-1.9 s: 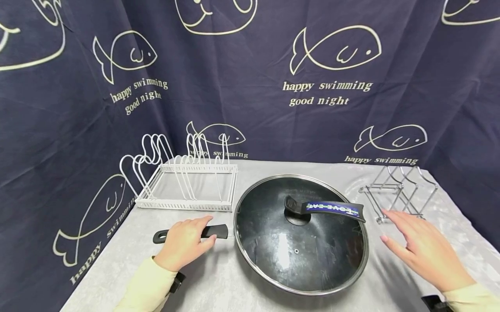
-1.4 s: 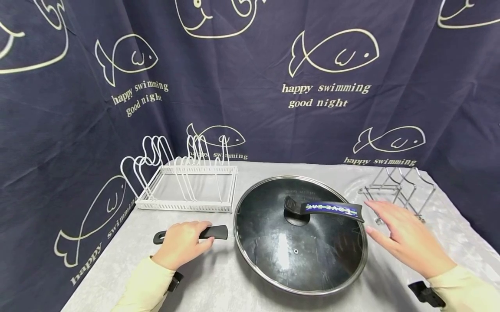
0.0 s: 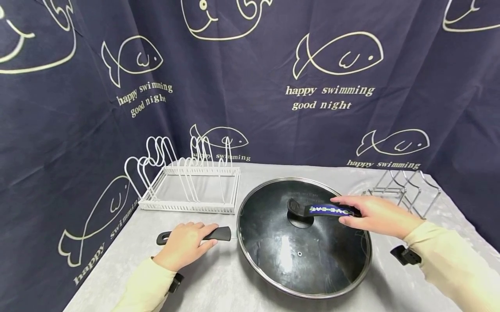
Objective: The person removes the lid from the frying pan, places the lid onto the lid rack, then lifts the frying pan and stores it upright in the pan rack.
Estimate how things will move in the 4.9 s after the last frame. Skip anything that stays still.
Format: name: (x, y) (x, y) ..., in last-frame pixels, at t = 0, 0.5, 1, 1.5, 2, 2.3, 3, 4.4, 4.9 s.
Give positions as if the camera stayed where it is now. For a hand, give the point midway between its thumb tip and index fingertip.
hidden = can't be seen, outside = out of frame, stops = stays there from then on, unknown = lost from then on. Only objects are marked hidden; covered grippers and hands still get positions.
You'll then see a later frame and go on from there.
right hand: (342, 210) (338, 211) (329, 213) (324, 213) (319, 213) stops

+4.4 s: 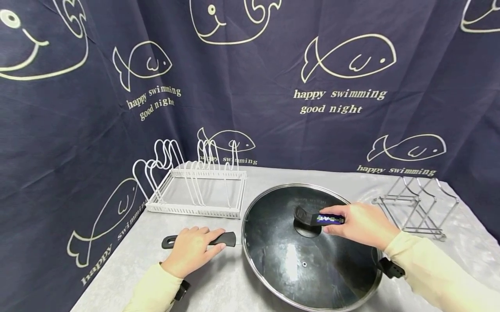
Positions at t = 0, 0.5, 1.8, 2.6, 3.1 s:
glass lid with black and blue handle: (312, 244) (312, 245) (315, 236) (318, 213) (330, 195)
left hand: (228, 239) (228, 239) (229, 239) (226, 233) (239, 213)
right hand: (326, 221) (327, 223) (330, 218) (345, 211) (364, 205)

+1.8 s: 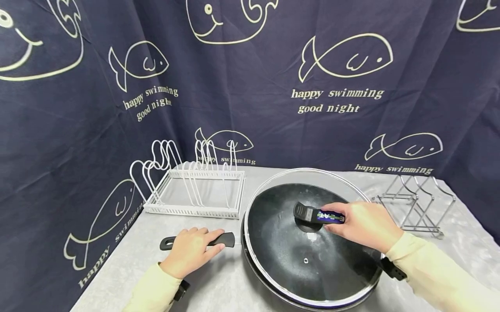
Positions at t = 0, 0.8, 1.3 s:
glass lid with black and blue handle: (313, 236) (316, 213) (328, 194)
left hand: (227, 239) (224, 233) (238, 213)
right hand: (329, 218) (343, 210) (362, 205)

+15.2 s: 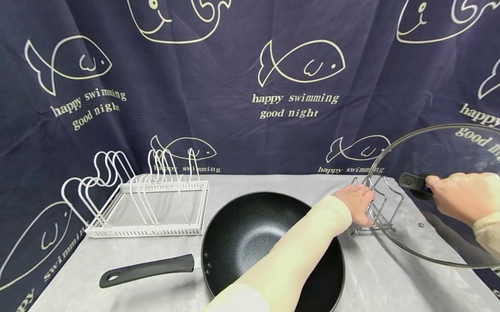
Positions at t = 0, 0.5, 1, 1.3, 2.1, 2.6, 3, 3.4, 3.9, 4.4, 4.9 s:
glass lid with black and blue handle: (447, 196) (441, 191) (431, 184) (427, 181) (429, 182) (425, 182) (423, 179) (426, 179) (424, 179) (418, 179) (418, 179)
right hand: (450, 185) (442, 185) (432, 181) (430, 179) (430, 177) (426, 178) (423, 176) (424, 181) (417, 177) (389, 190) (359, 206)

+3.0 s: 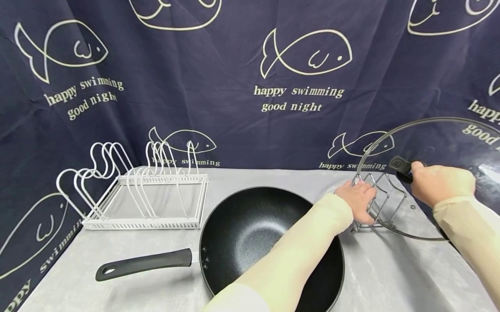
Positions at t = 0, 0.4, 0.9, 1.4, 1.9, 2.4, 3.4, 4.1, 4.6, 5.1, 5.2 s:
black frying pan: (266, 246) (266, 246) (266, 246) (266, 246) (266, 246) (266, 246) (266, 246) (270, 258) (270, 252) stops
left hand: (381, 208) (382, 208) (379, 205) (328, 187) (303, 208) (246, 231) (150, 256) (159, 265) (160, 266) stops
right hand: (429, 175) (431, 179) (424, 176) (394, 188) (362, 204) (349, 233) (346, 259) (345, 241) (341, 231) stops

